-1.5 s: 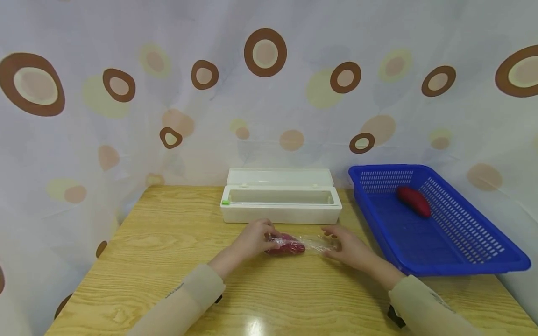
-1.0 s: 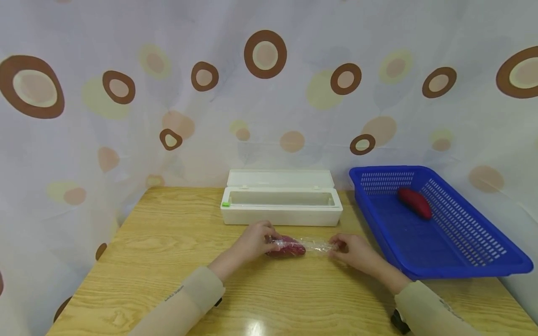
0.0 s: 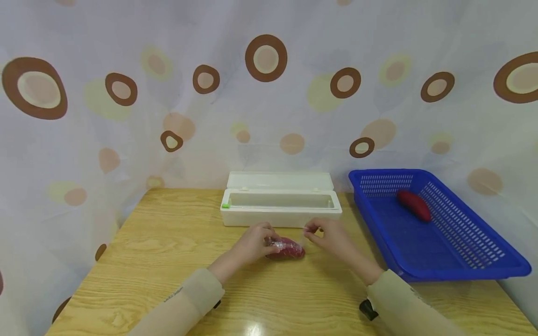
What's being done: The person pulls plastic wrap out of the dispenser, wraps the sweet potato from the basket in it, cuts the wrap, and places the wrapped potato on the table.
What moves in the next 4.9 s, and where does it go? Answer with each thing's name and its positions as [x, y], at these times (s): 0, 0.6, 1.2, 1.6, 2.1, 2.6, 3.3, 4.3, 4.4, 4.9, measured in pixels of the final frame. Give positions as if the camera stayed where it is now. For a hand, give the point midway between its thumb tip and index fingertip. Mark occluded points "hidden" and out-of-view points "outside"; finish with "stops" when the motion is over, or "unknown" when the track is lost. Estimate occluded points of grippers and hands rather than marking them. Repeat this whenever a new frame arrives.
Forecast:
sweet potato wrapped in plastic: [286, 248] [285, 251] [283, 251] [279, 250] [281, 250] [280, 249] [279, 249] [278, 241] [277, 239] [253, 220]
left hand: [286, 243] [286, 243] [284, 241] [278, 242] [278, 242] [278, 242] [276, 244] [271, 235] [268, 233] [244, 219]
right hand: [309, 231] [291, 237] [287, 240] [290, 246] [294, 246] [294, 245] [298, 245] [301, 237] [304, 234] [339, 205]

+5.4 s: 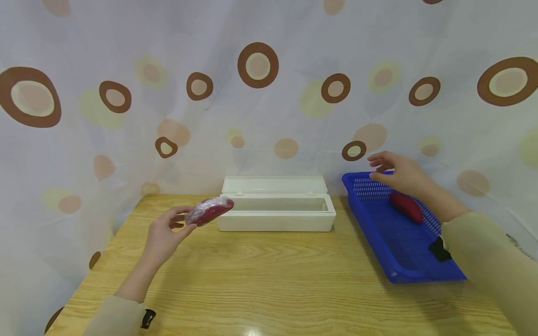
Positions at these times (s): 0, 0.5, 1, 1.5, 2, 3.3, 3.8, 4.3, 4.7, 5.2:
sweet potato wrapped in plastic: [210, 211] [193, 214] [188, 224] [190, 230] [184, 225] stops
clear plastic wrap sheet: hidden hidden hidden hidden hidden hidden [276, 210] [275, 207] [276, 203] [275, 198]
left hand: [204, 215] [186, 221] [181, 230] [182, 235] [204, 213] [247, 211] [246, 209] [247, 204] [247, 198] [244, 188]
right hand: [370, 168] [389, 167] [408, 177] [404, 187] [368, 183] [315, 208] [316, 208] [316, 204] [316, 196] [318, 188]

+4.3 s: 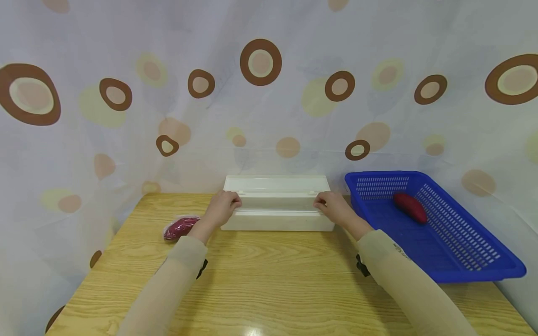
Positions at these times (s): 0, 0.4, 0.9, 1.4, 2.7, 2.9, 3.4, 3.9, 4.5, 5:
clear plastic wrap sheet: [277, 206] [278, 203] [277, 198] [277, 191] [278, 179] [278, 178] [277, 175] [277, 172] [278, 169] [278, 166]
left hand: [249, 203] [248, 198] [246, 188] [246, 177] [244, 158] [243, 157] [242, 152] [241, 143] [241, 135] [239, 129]
right hand: [318, 204] [318, 196] [321, 187] [323, 178] [327, 159] [328, 158] [328, 152] [330, 144] [332, 137] [333, 130]

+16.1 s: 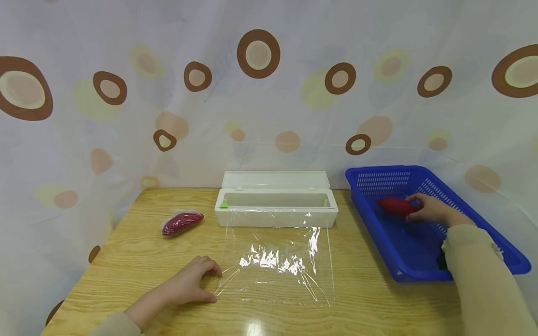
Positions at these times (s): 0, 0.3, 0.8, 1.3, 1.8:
bare red sweet potato: [398, 206] [397, 202] [396, 195] [390, 184] [382, 177]
right hand: [407, 209] [404, 205] [403, 197] [398, 187] [394, 181]

